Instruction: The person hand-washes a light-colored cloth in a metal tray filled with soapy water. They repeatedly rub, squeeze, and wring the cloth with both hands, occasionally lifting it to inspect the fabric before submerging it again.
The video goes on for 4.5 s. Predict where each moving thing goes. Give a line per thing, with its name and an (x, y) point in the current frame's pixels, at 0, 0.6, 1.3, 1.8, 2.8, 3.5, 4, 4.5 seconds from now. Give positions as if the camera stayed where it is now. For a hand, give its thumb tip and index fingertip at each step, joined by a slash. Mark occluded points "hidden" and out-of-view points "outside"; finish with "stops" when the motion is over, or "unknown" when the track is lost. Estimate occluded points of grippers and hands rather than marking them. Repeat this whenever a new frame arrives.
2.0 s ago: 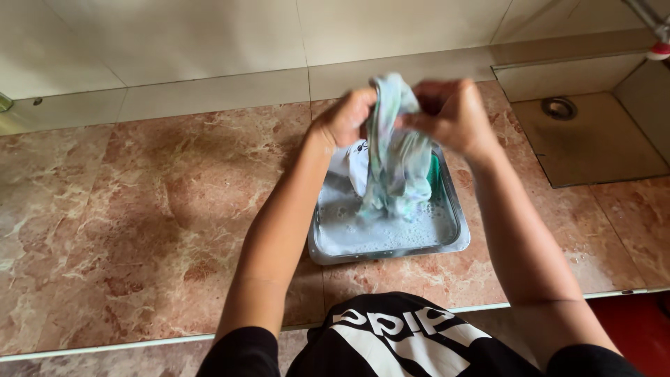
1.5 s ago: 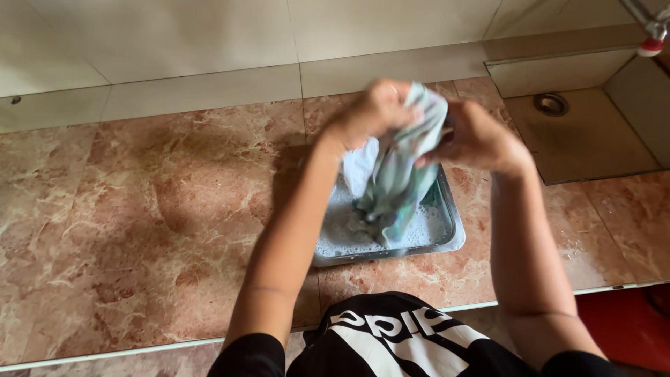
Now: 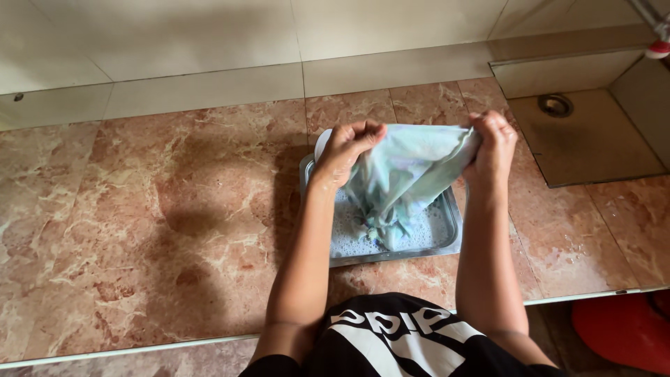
pale green and purple patterned cloth: (403, 175) (400, 178) (403, 196) (404, 171) (407, 189) (400, 190) (388, 218) (382, 218)
left hand: (385, 135)/(385, 138) (402, 157)/(404, 135) (412, 155)/(414, 172) (406, 134)/(406, 145) (387, 192)/(375, 177) (402, 146)/(404, 150) (401, 147)/(406, 164) (390, 152)/(392, 168)
right hand: (478, 118)/(480, 131) (426, 154)/(424, 147) (418, 103)/(428, 127) (466, 97)/(442, 115) (420, 138)/(419, 148) (423, 150)/(423, 158) (398, 147)/(406, 170) (386, 155)/(393, 176)

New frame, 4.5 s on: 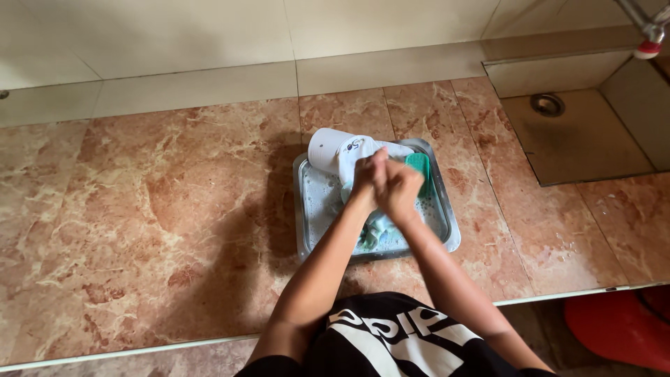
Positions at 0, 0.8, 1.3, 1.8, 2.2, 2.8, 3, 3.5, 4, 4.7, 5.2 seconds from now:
pale green and purple patterned cloth: (377, 218) (379, 197) (386, 210) (379, 222) (384, 214) (397, 181) (386, 185) (382, 190) (381, 185) (376, 182) (371, 202)
left hand: (384, 151)/(386, 167) (383, 154)/(383, 151) (379, 155)/(387, 170) (389, 163)/(394, 173) (391, 159)/(394, 167) (354, 148)/(363, 139) (352, 138)/(348, 134) (372, 134)/(387, 121) (385, 164)/(398, 109) (354, 142)/(370, 155) (375, 144)/(385, 153)
right hand: (380, 154)/(387, 176) (402, 163)/(405, 169) (399, 155)/(395, 173) (382, 161)/(385, 170) (397, 137)/(407, 160) (469, 127)/(476, 146) (423, 158)/(430, 168) (396, 161)/(390, 154) (372, 177)/(368, 161) (413, 151)/(416, 146) (379, 153)/(377, 163)

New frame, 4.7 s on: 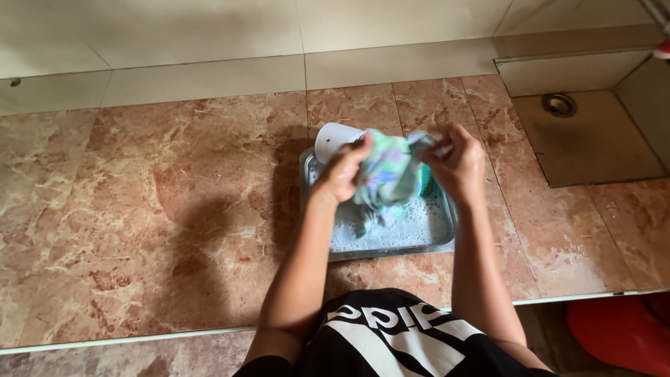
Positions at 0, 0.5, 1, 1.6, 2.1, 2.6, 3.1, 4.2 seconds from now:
pale green and purple patterned cloth: (387, 175) (380, 195) (377, 210) (404, 137) (370, 184) (390, 180) (408, 158) (423, 154)
left hand: (368, 133)/(382, 147) (388, 137)/(397, 146) (398, 147)/(397, 161) (412, 112)/(401, 101) (358, 208)/(371, 196) (400, 154)/(405, 144) (364, 153)/(371, 154) (431, 126)/(423, 106)
right hand: (426, 145)/(429, 140) (393, 145)/(389, 155) (392, 144)/(403, 163) (435, 84)/(447, 81) (399, 211)/(393, 208) (395, 177)/(402, 158) (445, 134)/(440, 130) (426, 90)/(427, 70)

